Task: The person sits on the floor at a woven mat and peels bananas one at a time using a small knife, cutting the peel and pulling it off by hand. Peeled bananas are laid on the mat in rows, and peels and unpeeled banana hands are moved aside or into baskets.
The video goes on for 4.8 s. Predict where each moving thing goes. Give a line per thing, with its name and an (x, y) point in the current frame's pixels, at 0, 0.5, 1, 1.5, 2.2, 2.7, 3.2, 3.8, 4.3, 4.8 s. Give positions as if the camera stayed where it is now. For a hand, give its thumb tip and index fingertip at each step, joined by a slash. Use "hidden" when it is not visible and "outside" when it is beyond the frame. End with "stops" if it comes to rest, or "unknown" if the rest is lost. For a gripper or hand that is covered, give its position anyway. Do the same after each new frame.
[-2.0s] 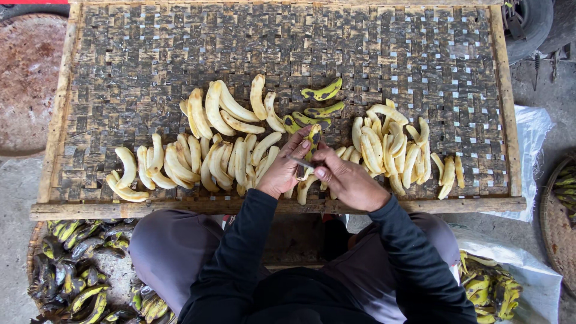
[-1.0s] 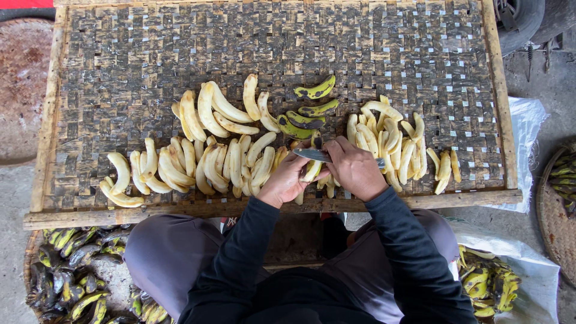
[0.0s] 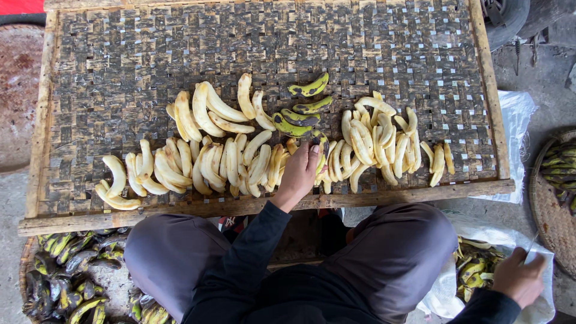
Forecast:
small knife: (531, 247) (314, 140) (336, 135) (324, 149) (341, 136) (373, 129) (440, 160) (537, 206) (291, 193) (293, 191)
small green banana: (320, 155) (304, 144) (309, 155) (299, 156) (315, 163) (305, 152) (277, 143) (286, 160) (282, 165) (290, 169)
left hand: (317, 147)/(315, 149) (301, 144)/(304, 143) (301, 145)/(304, 143) (285, 146)/(295, 142) (309, 151)/(311, 147) (310, 149)/(307, 130) (269, 132)/(273, 114) (267, 138)/(275, 130) (253, 144)/(264, 140) (263, 144)/(274, 143)
right hand: (525, 248)/(537, 249) (308, 147)/(317, 129) (320, 141)/(320, 137) (309, 157)/(316, 143) (323, 140)/(321, 138) (354, 130)/(345, 129) (536, 244)/(541, 255) (535, 217)/(523, 206) (304, 205)/(300, 180) (305, 201)/(304, 177)

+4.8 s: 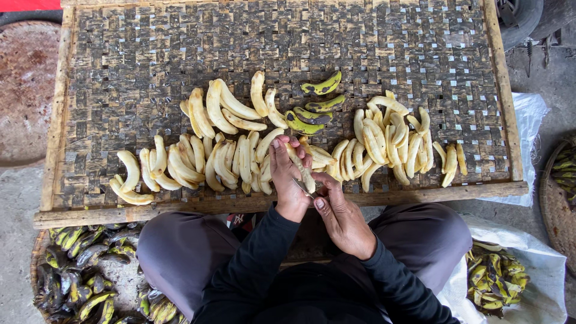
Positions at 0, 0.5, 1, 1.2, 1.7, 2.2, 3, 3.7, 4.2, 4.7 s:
small knife: (303, 189) (307, 173) (315, 160) (320, 156) (413, 168) (493, 178) (336, 145) (319, 151) (348, 155) (376, 149)
small green banana: (301, 167) (314, 175) (321, 180) (323, 177) (360, 134) hidden hidden hidden hidden hidden
slim green banana: (326, 105) (326, 105) (326, 105) (326, 105) (326, 105) (331, 102) (324, 161) (334, 157) (331, 149) (280, 137)
left hand: (274, 142)/(285, 141) (300, 144)/(308, 148) (318, 150)/(323, 153) (319, 150)/(331, 148) (366, 132)/(358, 122) (334, 111)/(322, 96) (324, 143)/(330, 137) (320, 163)/(325, 144) (328, 157)/(328, 139) (254, 127)/(269, 114)
right hand: (316, 199)/(315, 175) (324, 185)/(324, 165) (333, 175)/(335, 158) (336, 172)/(334, 154) (451, 129)/(460, 109) (521, 169)/(511, 155) (343, 158)/(342, 133) (328, 164)/(341, 144) (353, 147)/(343, 147) (385, 138)/(377, 139)

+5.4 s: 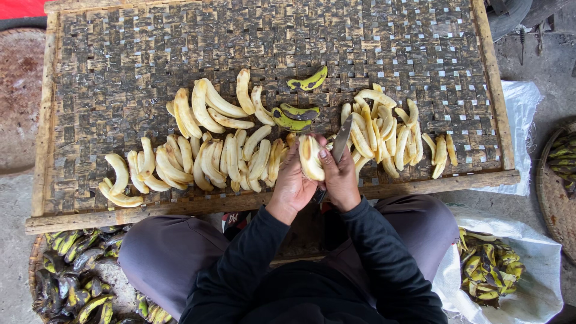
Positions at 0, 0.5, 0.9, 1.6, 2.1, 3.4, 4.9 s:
small knife: (341, 140) (362, 143) hidden hidden (293, 193) (303, 153) (367, 130)
slim green banana: (311, 158) (311, 161) (294, 160) (295, 160) (281, 163) (302, 178) (320, 131)
green banana with dark patches: (300, 112) (300, 112) (300, 112) (300, 112) (300, 112) (300, 112) (297, 98)
left hand: (298, 146)/(308, 134) (288, 145)/(305, 140) (276, 140)/(292, 134) (277, 142)/(289, 134) (261, 144)/(272, 137) (293, 149)/(303, 152) (296, 102)/(296, 95)
right hand: (321, 151)/(319, 144) (342, 149)/(346, 142) (548, 206)/(573, 208) outside/(554, 248) (303, 205)/(301, 181) (317, 179)/(315, 158) (385, 120)/(364, 120)

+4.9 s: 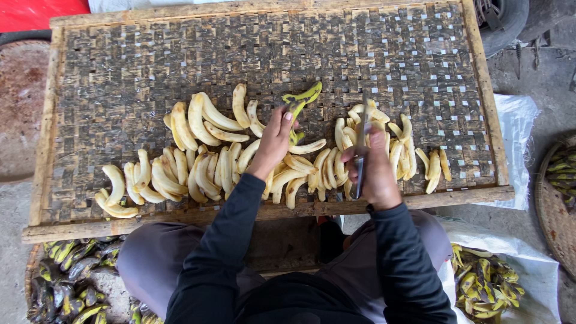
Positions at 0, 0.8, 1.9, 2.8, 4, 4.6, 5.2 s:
small knife: (361, 144) (296, 159) (303, 157) (342, 145) hidden hidden (281, 205)
green banana with dark patches: (293, 111) (304, 156) (296, 155) (310, 166) (272, 164) (270, 168) (274, 175)
left hand: (292, 114)/(292, 107) (304, 166)/(299, 149) (278, 155)/(297, 138) (292, 159)/(300, 146) (254, 146)/(266, 142) (247, 151)/(256, 143) (253, 158)/(261, 153)
right hand: (379, 135)/(358, 134) (309, 171)/(315, 146) (301, 173)/(314, 150) (326, 159)/(328, 152) (549, 282)/(555, 292) (566, 259)/(572, 257) (293, 217)/(290, 190)

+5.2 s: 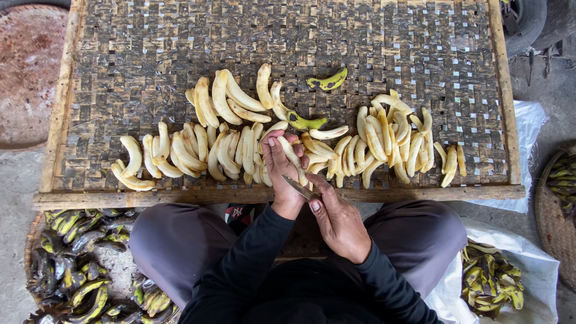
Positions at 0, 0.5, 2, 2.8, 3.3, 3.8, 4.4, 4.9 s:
small knife: (300, 188) (302, 183) (374, 120) (348, 129) (319, 151) (310, 154) (370, 144) hidden
green banana with black spots: (306, 123) (306, 123) (306, 123) (309, 100) (312, 155) (318, 156) (293, 132) (314, 154)
left hand: (272, 140)/(280, 136) (279, 142)/(289, 138) (347, 119)/(348, 108) (300, 110)/(304, 85) (320, 158)/(316, 144) (318, 166)/(317, 147) (286, 138)/(278, 114) (293, 143)/(311, 133)
right hand: (312, 200)/(309, 174) (316, 195)/(315, 174) (381, 140)/(379, 114) (353, 147)/(354, 121) (329, 163)/(326, 138) (321, 165)/(325, 147) (382, 134)/(370, 141) (308, 170)/(321, 151)

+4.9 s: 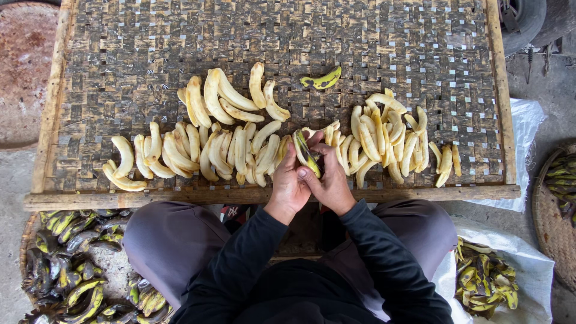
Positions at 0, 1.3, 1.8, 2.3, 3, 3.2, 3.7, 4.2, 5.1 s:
small knife: hidden (530, 170) hidden hidden (298, 187) (297, 179) (307, 157) (328, 140) (365, 111)
green banana with black spots: (307, 154) (319, 165) (304, 163) (302, 161) (297, 162) (304, 166) (316, 180) hidden hidden
left hand: (286, 143)/(306, 133) (314, 156)/(327, 144) (294, 144)/(307, 138) (285, 140)/(298, 134) (277, 141)/(290, 138) (284, 144)/(299, 142) (312, 151)/(322, 152) (330, 122)/(328, 117) (327, 78)/(327, 68)
right hand: (302, 170)/(315, 151) (481, 178)/(494, 175) (491, 254)/(515, 275) (547, 243)/(553, 230) (309, 197)/(312, 174) (313, 193)/(316, 169) (325, 174)/(326, 157) (382, 117)/(382, 90) (369, 121)/(375, 100)

